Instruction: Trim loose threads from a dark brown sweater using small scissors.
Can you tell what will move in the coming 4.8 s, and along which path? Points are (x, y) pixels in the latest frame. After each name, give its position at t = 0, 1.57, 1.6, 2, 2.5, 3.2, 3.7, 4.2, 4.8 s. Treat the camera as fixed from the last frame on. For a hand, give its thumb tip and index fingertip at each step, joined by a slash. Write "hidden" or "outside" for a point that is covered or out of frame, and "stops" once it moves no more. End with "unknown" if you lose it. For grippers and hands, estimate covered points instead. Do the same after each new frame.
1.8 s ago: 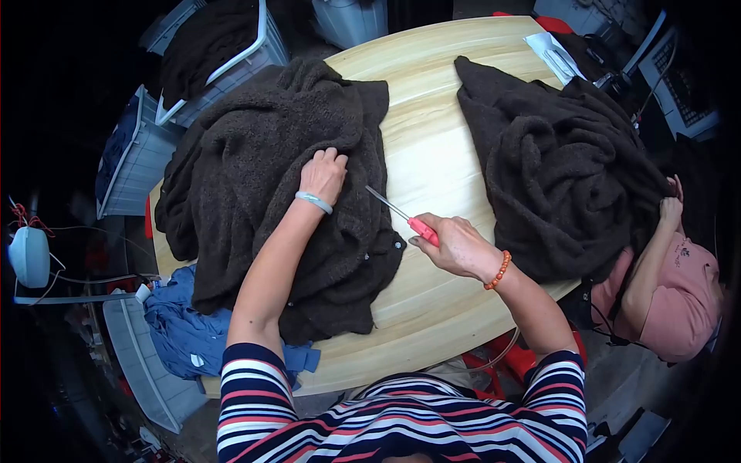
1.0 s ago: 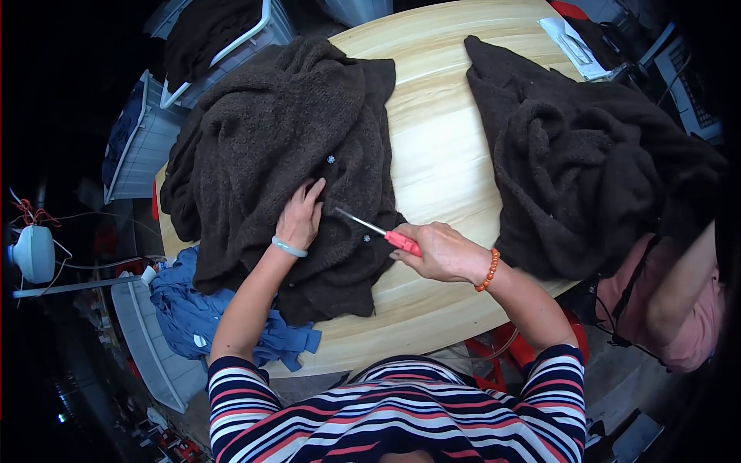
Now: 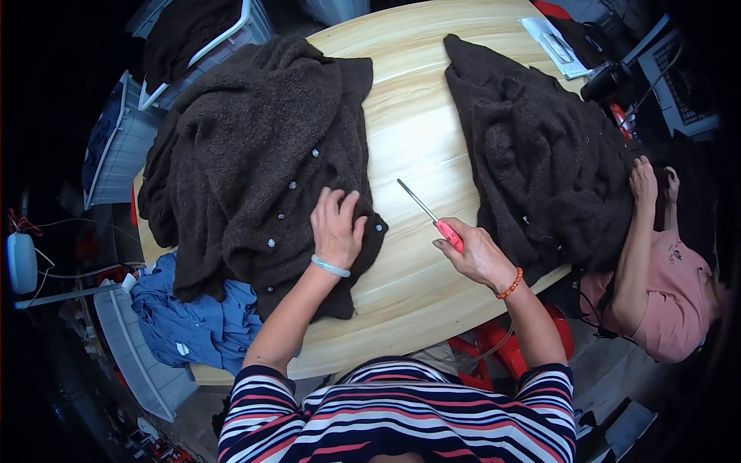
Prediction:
red-handled tool with long metal tip: (445, 229) (427, 272) (426, 272) (414, 255) (425, 262) (430, 263) (425, 237) (415, 216) (383, 205)
left hand: (361, 217)/(355, 194) (332, 203)/(333, 193) (335, 205)/(333, 194) (334, 216)/(324, 203) (346, 235)/(330, 220) (357, 239)/(340, 222) (340, 192)/(341, 192) (328, 164)/(328, 158) (335, 181)/(331, 169)
right hand: (439, 242)/(442, 226) (428, 282)/(424, 264) (427, 283)/(423, 265) (416, 264)/(415, 246) (428, 278)/(428, 265) (434, 278)/(431, 261) (428, 251)/(429, 237) (413, 232)/(415, 216) (386, 220)/(397, 210)

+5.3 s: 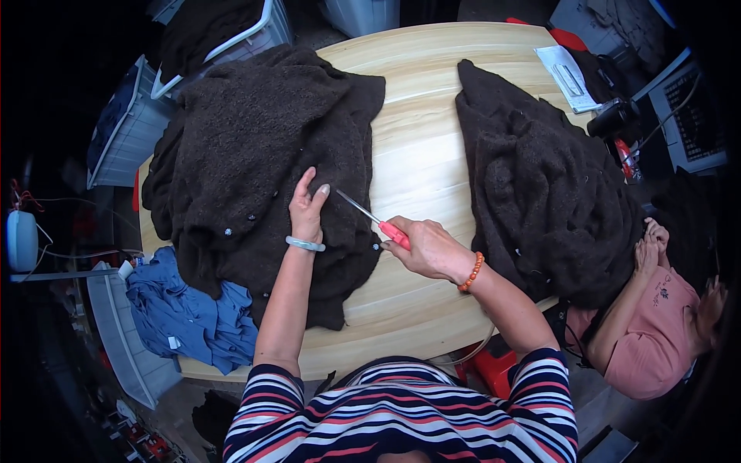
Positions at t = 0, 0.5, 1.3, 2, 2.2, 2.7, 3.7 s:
red-handled tool with long metal tip: (388, 229) (392, 210) (394, 209) (379, 213) (380, 215) (400, 229) (498, 219)
dark brown buttoned sweater: (276, 179) (273, 175) (273, 178) (275, 178) (275, 178) (271, 181) (238, 170)
left hand: (327, 187)/(314, 168) (335, 162)/(336, 160) (319, 154)/(317, 151) (326, 175)/(327, 170) (326, 176)/(327, 171) (330, 177)/(333, 174) (365, 177)/(380, 163)
right hand: (388, 244)/(395, 234) (390, 224)/(394, 212) (393, 224)/(396, 211) (379, 230)/(385, 219) (379, 234)/(387, 223) (395, 251)/(399, 239) (478, 233)/(473, 222)

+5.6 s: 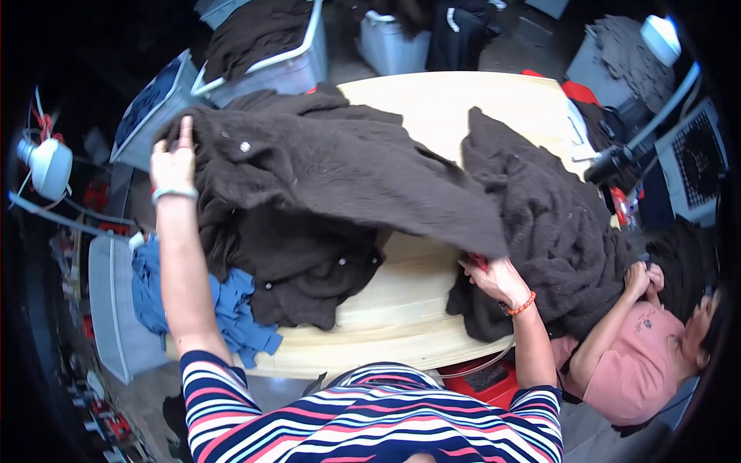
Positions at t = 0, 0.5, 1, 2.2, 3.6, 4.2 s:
red-handled tool with long metal tip: (477, 259) (399, 237) (487, 226) (358, 216) (354, 214) (345, 215)
dark brown buttoned sweater: (330, 168) (296, 164) (295, 159) (315, 212) (313, 206) (309, 204)
left hand: (165, 125)/(173, 119) (181, 94)/(213, 71) (45, 119)/(72, 65) (356, 230)/(355, 208) (331, 193)/(332, 170) (289, 150)/(284, 135)
right hand: (467, 258)/(470, 250) (387, 257)/(403, 216) (460, 257)/(449, 223) (356, 228)/(368, 227) (352, 224)/(363, 224) (339, 224)/(350, 219)

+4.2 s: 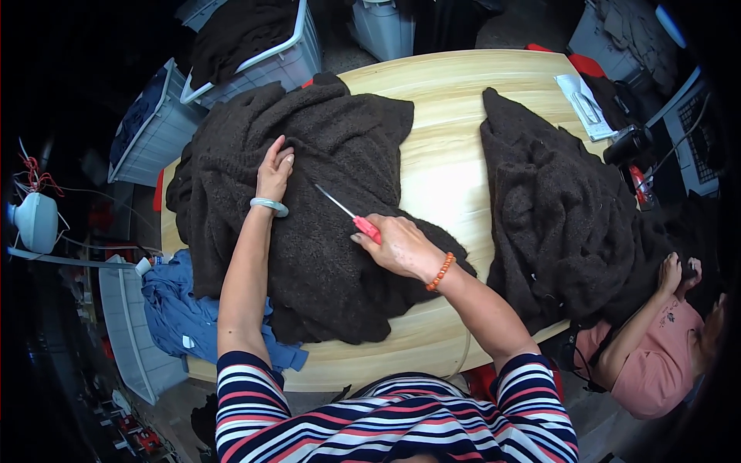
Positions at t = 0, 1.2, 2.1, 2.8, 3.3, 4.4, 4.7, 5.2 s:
red-handled tool with long metal tip: (362, 225) (376, 223) (378, 218) (354, 228) (362, 243) (427, 264) (385, 265) (393, 329)
dark brown buttoned sweater: (318, 211) (315, 210) (310, 216) (315, 211) (317, 214) (317, 222) (313, 227) (325, 247)
left hand: (288, 154)/(281, 136) (283, 156)/(275, 142) (306, 167)/(302, 156) (306, 181)/(307, 173) (303, 188)/(297, 182) (353, 238)/(352, 210) (333, 241)/(332, 217) (272, 222)/(266, 217)
right hand: (358, 237)/(368, 228) (367, 237)/(376, 227) (370, 229)/(375, 214) (347, 240)/(358, 231) (354, 258)/(358, 240) (427, 285)/(435, 275) (392, 285)/(396, 274) (409, 337)/(401, 323)

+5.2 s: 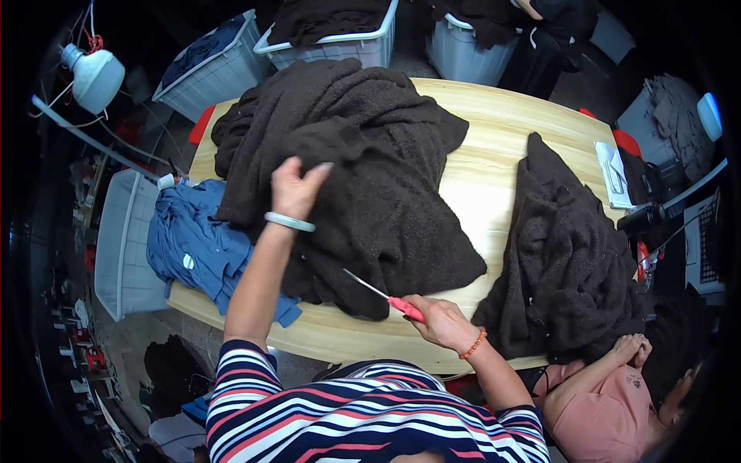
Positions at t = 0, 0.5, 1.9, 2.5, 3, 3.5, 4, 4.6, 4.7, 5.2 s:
red-handled tool with long metal tip: (398, 304) hidden (474, 241) (307, 197) (530, 297) (480, 319) (415, 373) (441, 362) (447, 361) (422, 360)
dark brown buttoned sweater: (365, 208) (572, 276) (563, 274) stops
dark brown buttoned sweater: hidden (324, 155) (362, 186) (365, 209) (387, 242) (393, 262) (391, 258) (385, 268) (388, 266) (392, 265)
left hand: (330, 169)/(324, 164) (647, 267)/(647, 231) (412, 309)/(407, 301) (366, 352)/(365, 337) (325, 353)/(328, 346) (388, 346)/(386, 329) (366, 328)/(363, 319) (411, 346)/(414, 325) (419, 347)/(423, 322) (424, 349)/(428, 328)
right hand: (410, 316)/(407, 302) (599, 267)/(603, 249) (463, 257)/(473, 235) (321, 221)/(319, 186) (513, 310)/(532, 291) (473, 333)/(482, 311) (423, 386)/(427, 372) (445, 377)/(447, 358) (450, 376)/(454, 358) (433, 371)/(440, 365)

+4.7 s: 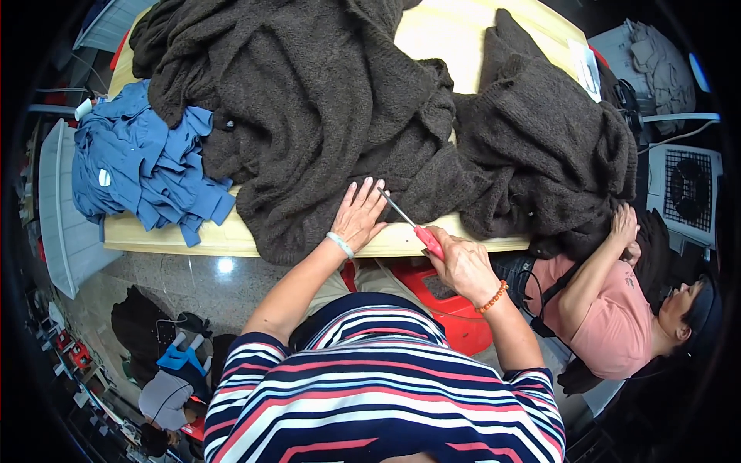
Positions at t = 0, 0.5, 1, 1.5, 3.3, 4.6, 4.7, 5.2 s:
red-handled tool with long metal tip: (424, 235) (393, 235) (466, 229) (449, 262) (358, 79) (475, 29) (468, 42) (425, 214)
dark brown buttoned sweater: (338, 133) (344, 133) (360, 136) (346, 131) (330, 120) (384, 147) (380, 147) (383, 139)
left hand: (383, 225)/(386, 193) (389, 228)/(391, 202) (402, 209)/(401, 183) (399, 185)/(396, 184) (319, 235)/(307, 228) (353, 170)/(354, 156) (345, 160)/(345, 151) (356, 165)/(368, 146)
right hand: (430, 255)/(433, 232) (408, 249)/(416, 241) (466, 245)/(470, 225) (455, 278)/(460, 261) (353, 116)/(359, 84) (453, 52)/(468, 47) (454, 60)/(471, 62) (432, 227)/(441, 213)

